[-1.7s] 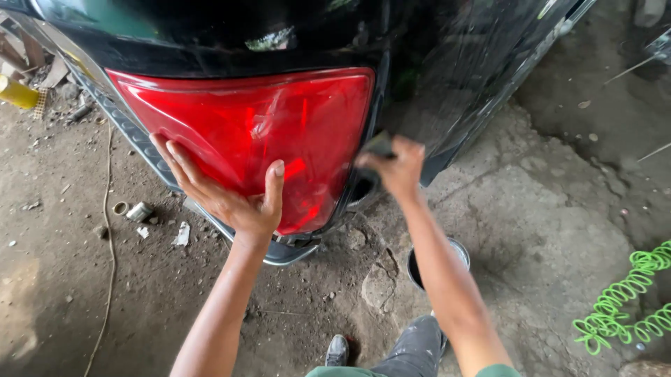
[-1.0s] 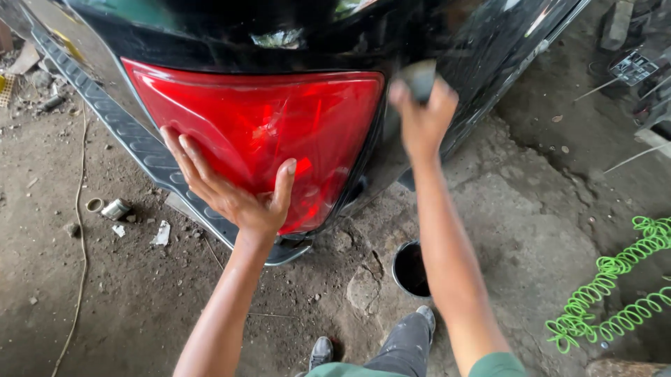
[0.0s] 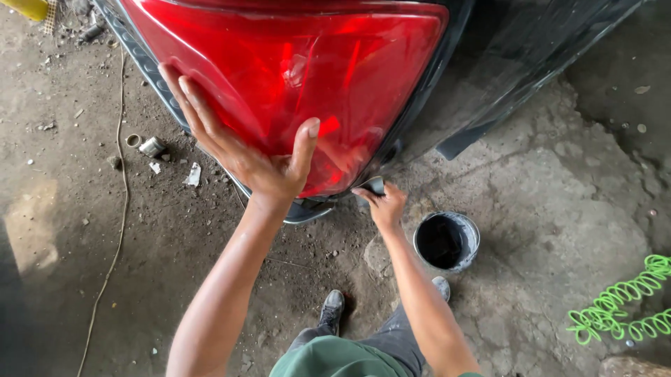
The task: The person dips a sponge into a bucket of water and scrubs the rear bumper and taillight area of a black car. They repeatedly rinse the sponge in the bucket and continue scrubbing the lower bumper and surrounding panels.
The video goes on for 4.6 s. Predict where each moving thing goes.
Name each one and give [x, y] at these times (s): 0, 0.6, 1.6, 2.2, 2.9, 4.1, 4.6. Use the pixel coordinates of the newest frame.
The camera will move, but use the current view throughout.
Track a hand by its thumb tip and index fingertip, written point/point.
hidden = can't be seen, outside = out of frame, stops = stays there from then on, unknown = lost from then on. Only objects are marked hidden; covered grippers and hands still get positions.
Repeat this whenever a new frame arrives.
gray and yellow scrubbing sponge: [371, 187] [362, 193] [379, 187] [384, 177] [454, 223] [455, 229] [304, 225]
left hand: [313, 124]/[186, 94] [314, 125]/[188, 95] [326, 119]/[204, 91] [326, 117]/[212, 82] [438, 232]/[429, 220] [438, 226]/[448, 214] [310, 215]/[275, 235]
right hand: [365, 179]/[375, 178] [350, 191]/[359, 187] [361, 182]/[374, 176] [366, 180]/[389, 173] [452, 225]/[458, 223] [459, 220]/[445, 212] [359, 85]/[342, 46]

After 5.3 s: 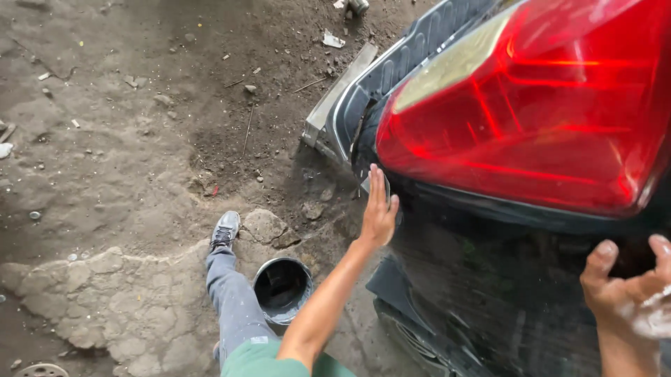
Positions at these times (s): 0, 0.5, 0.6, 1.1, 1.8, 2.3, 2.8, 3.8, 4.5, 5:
gray and yellow scrubbing sponge: [375, 185] [367, 160] [372, 175] [372, 146] [382, 129] [378, 138] [390, 113] [376, 165] hidden hidden
left hand: [396, 195]/[377, 169] [375, 180]/[374, 139] [380, 197]/[374, 154] [376, 167]/[380, 132] [389, 144]/[392, 116] [384, 160]/[387, 128] [398, 127]/[405, 104] [392, 181]/[386, 154] [395, 140]/[387, 126] [403, 118]/[391, 118]
right hand: [612, 263]/[652, 256] [620, 284]/[655, 278] [619, 278]/[653, 274] [618, 274]/[665, 268] [477, 179]/[484, 180] [477, 178]/[485, 178] [481, 180]/[489, 181] [485, 174]/[489, 172] [484, 178]/[494, 181] [490, 168]/[499, 169]

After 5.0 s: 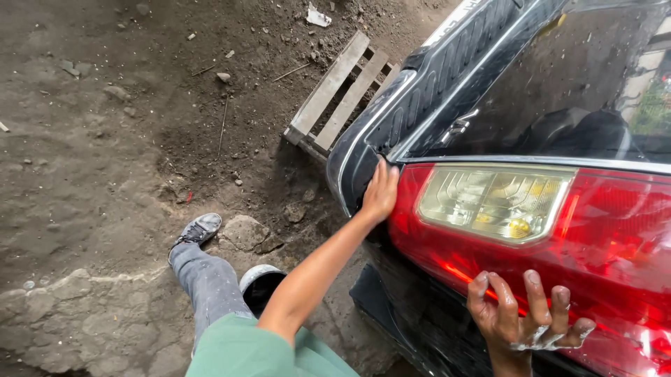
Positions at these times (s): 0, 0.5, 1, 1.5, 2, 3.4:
gray and yellow scrubbing sponge: hidden hidden hidden [341, 277] [308, 297] [326, 188]
left hand: [392, 177]/[378, 166] [388, 195]/[378, 178] [360, 198]/[361, 189] [335, 263]/[341, 260] [309, 297]/[309, 268] [332, 193]/[325, 170]
right hand: [483, 281]/[493, 287] [486, 267]/[493, 271] [528, 324]/[542, 319] unknown

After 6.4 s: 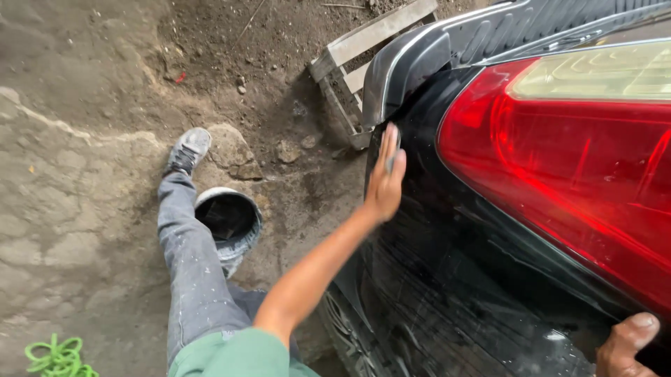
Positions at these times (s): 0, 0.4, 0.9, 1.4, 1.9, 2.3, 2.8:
gray and yellow scrubbing sponge: [391, 152] [374, 205] [268, 272] [259, 257] [252, 244] [365, 187] [448, 128]
left hand: [400, 159]/[391, 134] [378, 208]/[373, 175] [267, 275]/[267, 245] [250, 239]/[253, 227] [248, 241]/[241, 223] [375, 199]/[364, 164] [482, 155]/[460, 112]

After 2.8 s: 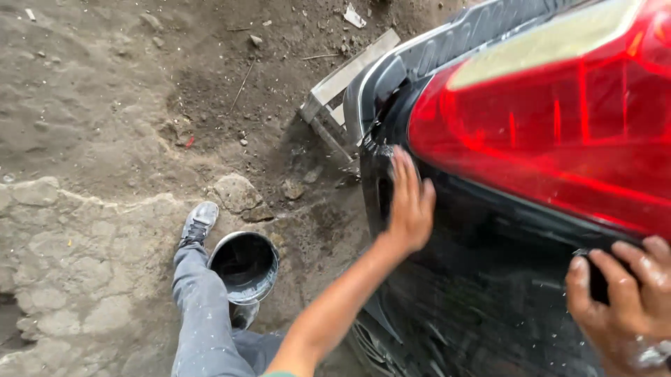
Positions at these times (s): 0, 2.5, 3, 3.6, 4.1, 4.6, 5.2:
gray and yellow scrubbing sponge: [396, 163] [374, 171] [364, 174] hidden hidden hidden [406, 254]
left hand: [426, 180]/[404, 150] [383, 167]/[370, 152] [371, 169]/[360, 159] [372, 175]/[363, 170] [380, 177]/[361, 169] [427, 210]/[399, 188] [410, 252]/[414, 242]

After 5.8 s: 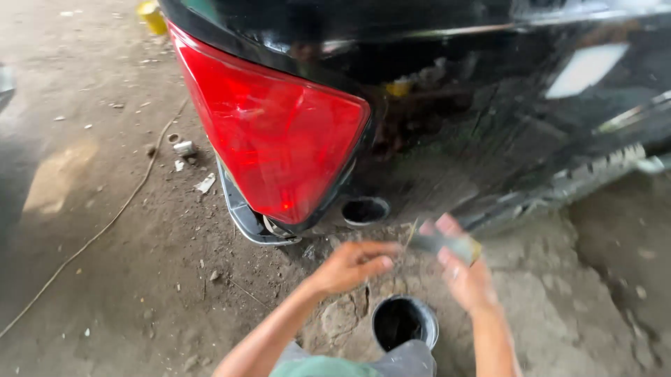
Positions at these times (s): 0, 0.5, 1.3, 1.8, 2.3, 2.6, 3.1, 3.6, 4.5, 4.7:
gray and yellow scrubbing sponge: [442, 244] [452, 202] [472, 120] [428, 95] [450, 93] [427, 106] [430, 114] [502, 114] [411, 141] [504, 107]
left hand: [388, 265]/[397, 248] [290, 174]/[309, 152] [290, 158]/[296, 144] [295, 152]/[300, 140] [292, 151]/[295, 140] stops
right hand: [441, 256]/[444, 223] [401, 154]/[427, 131] [447, 114]/[486, 97] [393, 114]/[448, 91] [430, 100]/[476, 68] [417, 109]/[456, 84] [401, 135]/[440, 108] [472, 119]/[512, 106] [385, 148]/[432, 132] [456, 119]/[502, 100]

